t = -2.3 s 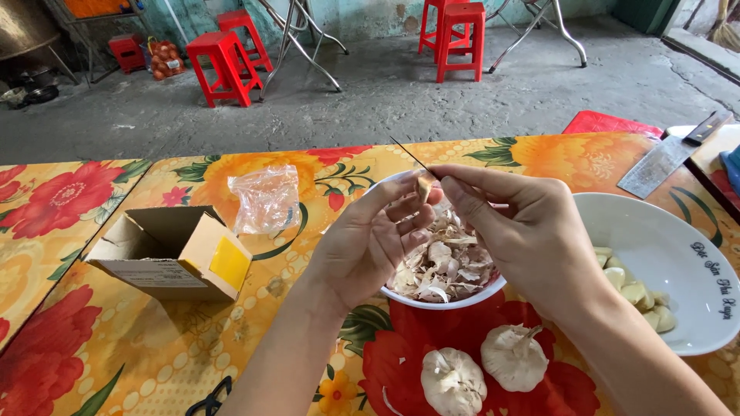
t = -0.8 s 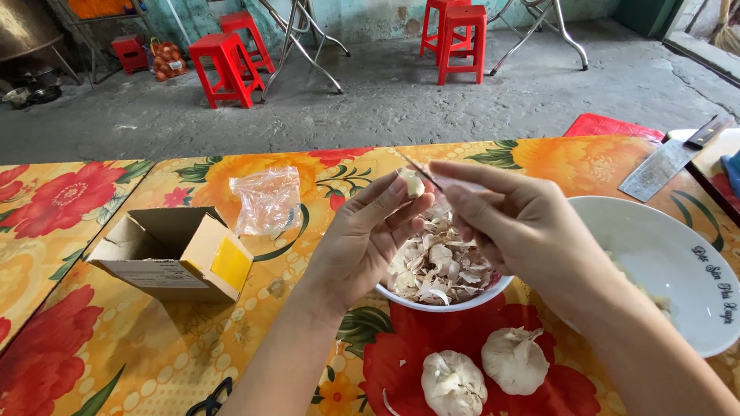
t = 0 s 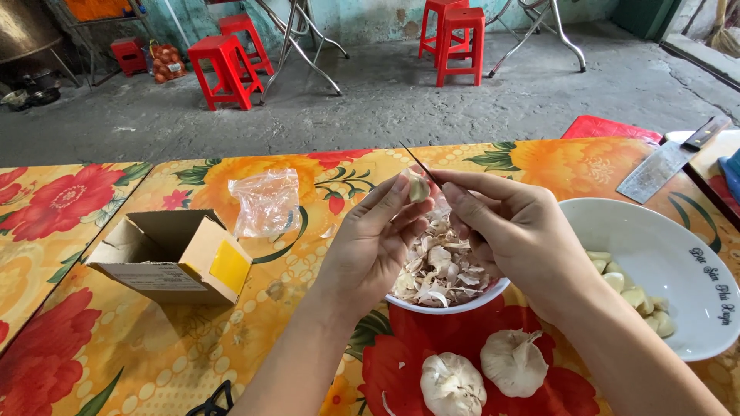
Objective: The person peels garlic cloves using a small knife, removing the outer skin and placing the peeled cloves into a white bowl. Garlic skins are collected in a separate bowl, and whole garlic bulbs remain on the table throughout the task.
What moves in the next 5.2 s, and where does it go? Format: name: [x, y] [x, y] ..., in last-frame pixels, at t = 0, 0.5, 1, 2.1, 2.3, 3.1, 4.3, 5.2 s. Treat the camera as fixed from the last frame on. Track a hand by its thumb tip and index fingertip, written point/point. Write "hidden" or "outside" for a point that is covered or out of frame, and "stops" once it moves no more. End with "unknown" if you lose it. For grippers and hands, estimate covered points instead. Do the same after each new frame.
small black-handled knife: [437, 185] [425, 198] [427, 192] [456, 182] [461, 180] [427, 189] [436, 180] [457, 203]
plump garlic clove: [417, 188] [411, 187] [414, 188] [434, 200] [413, 186] [411, 184] [418, 186] [401, 182]
left hand: [403, 189]/[409, 180] [398, 182]/[402, 179] [401, 177]/[410, 178] [428, 206]/[434, 176] [405, 193]/[406, 170] [403, 188]/[400, 181] [407, 192]/[403, 183] [394, 190]/[394, 171]
right hand: [450, 192]/[426, 176] [434, 201]/[414, 181] [437, 199]/[418, 185] [473, 177]/[460, 162] [465, 181]/[449, 169] [439, 202]/[422, 180] [452, 193]/[431, 172] [456, 189]/[437, 162]

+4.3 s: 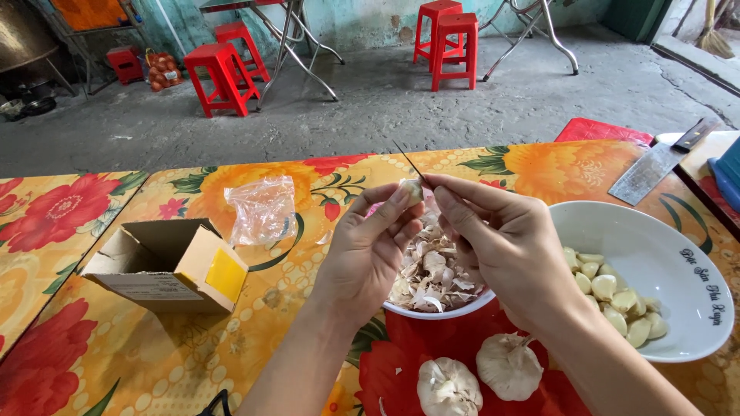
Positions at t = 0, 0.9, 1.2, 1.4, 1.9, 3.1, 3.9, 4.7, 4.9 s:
small black-handled knife: [428, 186] [448, 208] [426, 195] [455, 183] [439, 185] [424, 208] [435, 200] [446, 188] [475, 178]
plump garlic clove: [410, 192] [395, 188] [405, 191] [413, 196] [420, 196] [402, 188] [415, 188] [406, 196] [402, 190]
left hand: [400, 198]/[396, 189] [387, 196]/[387, 177] [395, 201]/[395, 181] [407, 203]/[406, 185] [411, 203]/[411, 187] [396, 194]/[397, 184] [405, 195]/[415, 187] [403, 201]/[409, 178] [401, 198]/[408, 167]
right hand: [443, 198]/[424, 179] [447, 194]/[429, 169] [437, 203]/[417, 191] [462, 184]/[444, 173] [450, 195]/[436, 180] [431, 207]/[408, 196] [441, 200]/[423, 193] [452, 194]/[435, 185] [479, 174]/[465, 172]

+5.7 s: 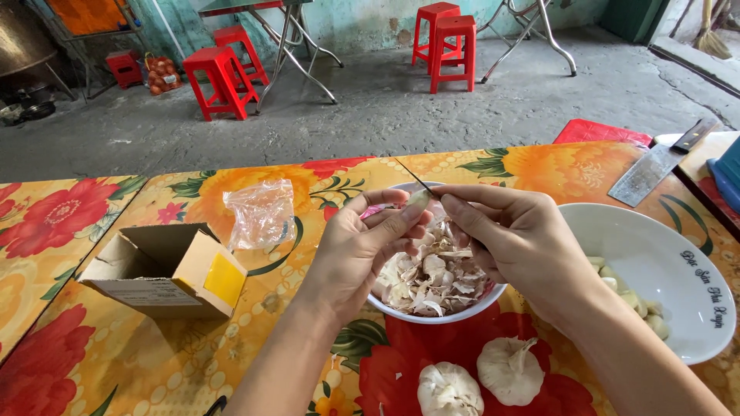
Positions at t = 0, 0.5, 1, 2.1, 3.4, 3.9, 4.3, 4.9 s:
small black-handled knife: [435, 195] [444, 209] [470, 213] hidden [490, 202] [494, 202] [494, 198] [487, 201]
plump garlic clove: [419, 201] [407, 192] [370, 226] hidden hidden hidden hidden hidden
left hand: [414, 212]/[404, 199] [397, 213]/[395, 180] [376, 246]/[371, 225] [415, 272]/[413, 276] [446, 276]/[430, 281] [403, 256]/[401, 226] [419, 267]/[432, 272] [467, 241]/[440, 238]
right hand: [450, 206]/[430, 194] [453, 210]/[433, 208] [446, 233]/[448, 246] [472, 219]/[503, 250] [471, 216]/[474, 240] [470, 214]/[478, 238] [475, 210]/[479, 239] [455, 207]/[450, 223]

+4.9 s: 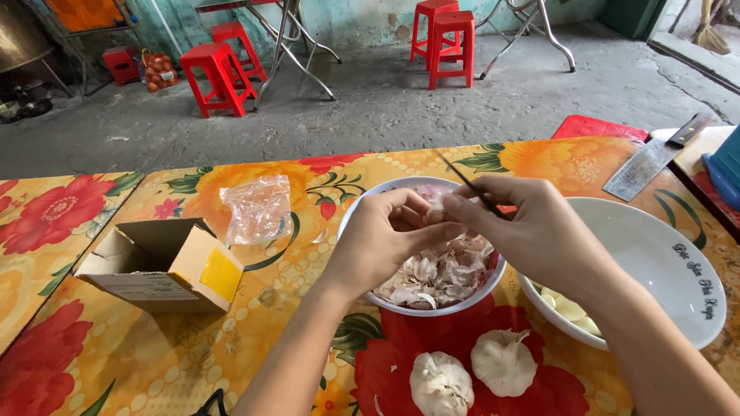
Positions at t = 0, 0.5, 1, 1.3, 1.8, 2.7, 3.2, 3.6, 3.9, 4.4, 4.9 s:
small black-handled knife: [480, 194] [457, 184] [470, 191] [478, 190] [470, 201] [468, 196] [464, 201] [487, 192] [449, 204] [450, 205] [452, 214]
small brownish garlic clove: [437, 216] [444, 208] [439, 204] [442, 202] [446, 207] [439, 211] [440, 221] [425, 216] [385, 191] [401, 199] [403, 202]
left hand: [460, 234]/[434, 231] [453, 214]/[455, 194] [435, 209]/[441, 194] [434, 206]/[438, 195] [436, 220]/[442, 189] [426, 197]/[433, 210] [428, 219]/[412, 224] [419, 214]/[410, 208] [395, 194]/[391, 186] [399, 198]/[392, 190] [397, 197]/[402, 195]
right hand: [448, 200]/[444, 217] [448, 187]/[457, 220] [446, 189]/[445, 208] [446, 184]/[453, 213] [447, 184]/[459, 219] [440, 185]/[460, 217] [436, 200]/[465, 217] [462, 190]/[464, 201] [426, 217]/[423, 219] [428, 213]/[435, 220] [429, 221]/[428, 228]

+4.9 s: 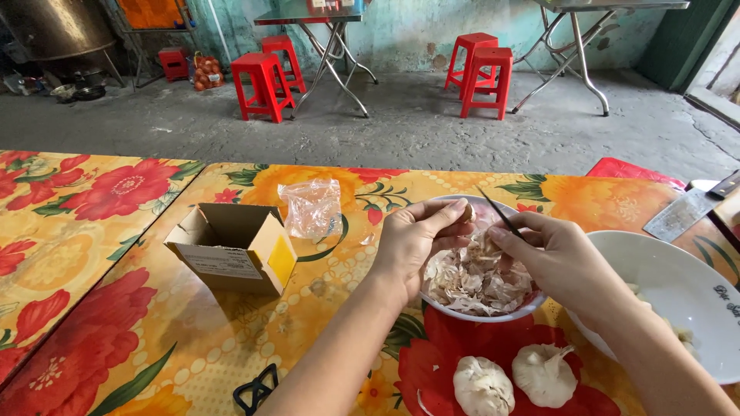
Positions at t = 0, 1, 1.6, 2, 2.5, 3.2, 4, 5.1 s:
small black-handled knife: [511, 228] [503, 205] [494, 216] [492, 215] [504, 214] [524, 206] [511, 215] [525, 203]
left hand: [462, 207]/[465, 206] [465, 206]/[470, 202] [465, 204]/[475, 202] [466, 206]/[475, 204] [465, 207]/[475, 202] [474, 209]/[472, 202] [447, 192]/[461, 204] [473, 210]/[487, 209]
right hand: [490, 232]/[486, 239] [508, 205]/[483, 226] [501, 214]/[482, 200] [498, 218]/[483, 203] [510, 209]/[492, 201] [526, 206]/[509, 195] [505, 218]/[487, 195] [528, 207]/[511, 189]

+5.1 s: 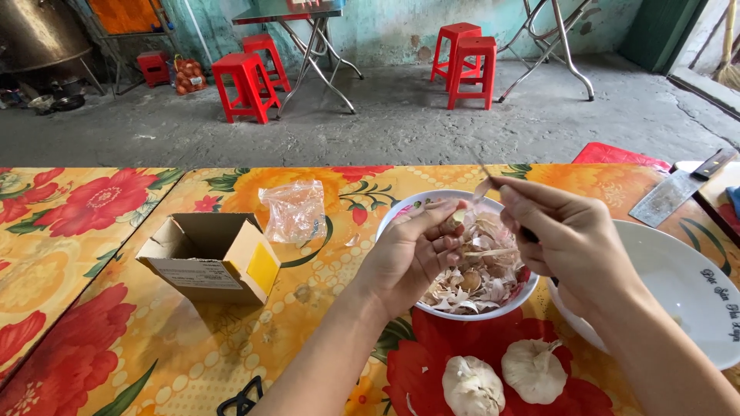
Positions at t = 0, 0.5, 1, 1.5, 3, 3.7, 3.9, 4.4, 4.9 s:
small black-handled knife: [504, 196] [482, 215] [482, 214] [472, 210] [489, 211] [467, 210] [466, 211] [465, 201] [475, 197]
small brownish garlic clove: [457, 214] [458, 211] [462, 214] [466, 218] [458, 206] [436, 194] [437, 194] [448, 198] [454, 204]
left hand: [452, 207]/[468, 205] [456, 211]/[458, 197] [459, 216]/[465, 206] [463, 222]/[463, 208] [456, 219]/[461, 184] [436, 200]/[432, 190] [436, 200]/[430, 192] [442, 204]/[433, 197] [448, 209]/[441, 205]
right hand: [507, 201]/[491, 182] [487, 210]/[466, 200] [488, 217]/[468, 207] [481, 221]/[466, 201] [491, 203]/[465, 189] [473, 212]/[452, 190] [470, 211]/[452, 191] [474, 214]/[460, 197] [483, 207]/[469, 192]

